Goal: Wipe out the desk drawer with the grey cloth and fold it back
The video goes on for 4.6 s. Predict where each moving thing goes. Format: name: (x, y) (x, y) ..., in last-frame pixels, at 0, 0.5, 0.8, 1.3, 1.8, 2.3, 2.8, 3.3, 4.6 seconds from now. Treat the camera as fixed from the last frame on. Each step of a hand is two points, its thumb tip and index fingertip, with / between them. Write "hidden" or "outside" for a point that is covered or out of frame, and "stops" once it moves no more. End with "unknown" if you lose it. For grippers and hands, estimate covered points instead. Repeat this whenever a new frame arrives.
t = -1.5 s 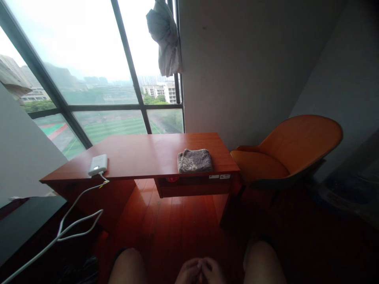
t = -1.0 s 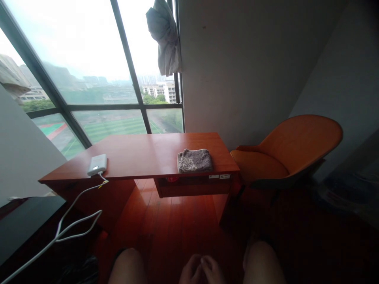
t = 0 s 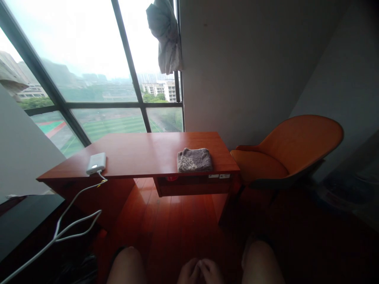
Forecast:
right hand: (198, 260)/(198, 271) (198, 262)/(197, 266) (199, 262)/(197, 267) (202, 264)/(199, 266) (203, 256)/(203, 264) (200, 261)/(197, 263) (199, 260)/(197, 263) (200, 260)/(199, 267) (200, 262)/(201, 268)

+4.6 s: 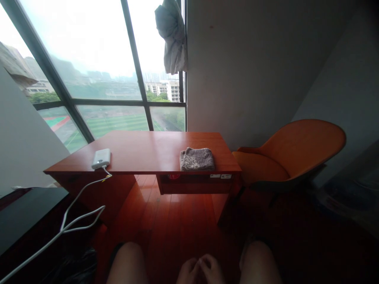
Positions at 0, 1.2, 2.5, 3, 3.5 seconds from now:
wooden desk drawer: (195, 188) (195, 188) hidden (198, 190) (200, 202)
left hand: (202, 260)/(204, 269) (203, 258)/(202, 267) (204, 176)/(207, 159) stops

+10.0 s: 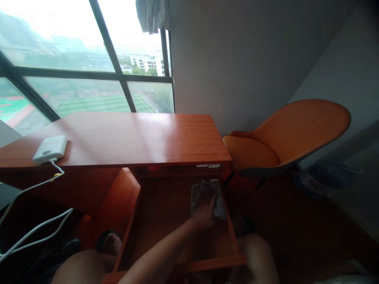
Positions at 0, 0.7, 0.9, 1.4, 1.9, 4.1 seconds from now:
grey cloth: (208, 200) (204, 183) (205, 185) (210, 202) (218, 233) (139, 245)
left hand: (216, 221)/(217, 194) (210, 187)/(212, 173) (211, 193)/(214, 174) (216, 220)/(225, 197) (224, 254)/(238, 237) (138, 257)/(138, 257)
right hand: (235, 236)/(232, 234) (243, 225)/(242, 225) (243, 222)/(239, 223) (214, 247)/(212, 244) (202, 262)/(200, 255) (193, 272)/(196, 267)

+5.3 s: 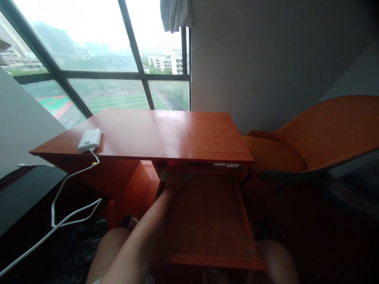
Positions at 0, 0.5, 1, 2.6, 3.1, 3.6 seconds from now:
grey cloth: (174, 178) (176, 181) (172, 222) (175, 183) (176, 185) (178, 186)
left hand: (179, 175)/(180, 167) (181, 184)/(181, 171) (166, 239)/(173, 214) (176, 181)/(178, 172) unknown

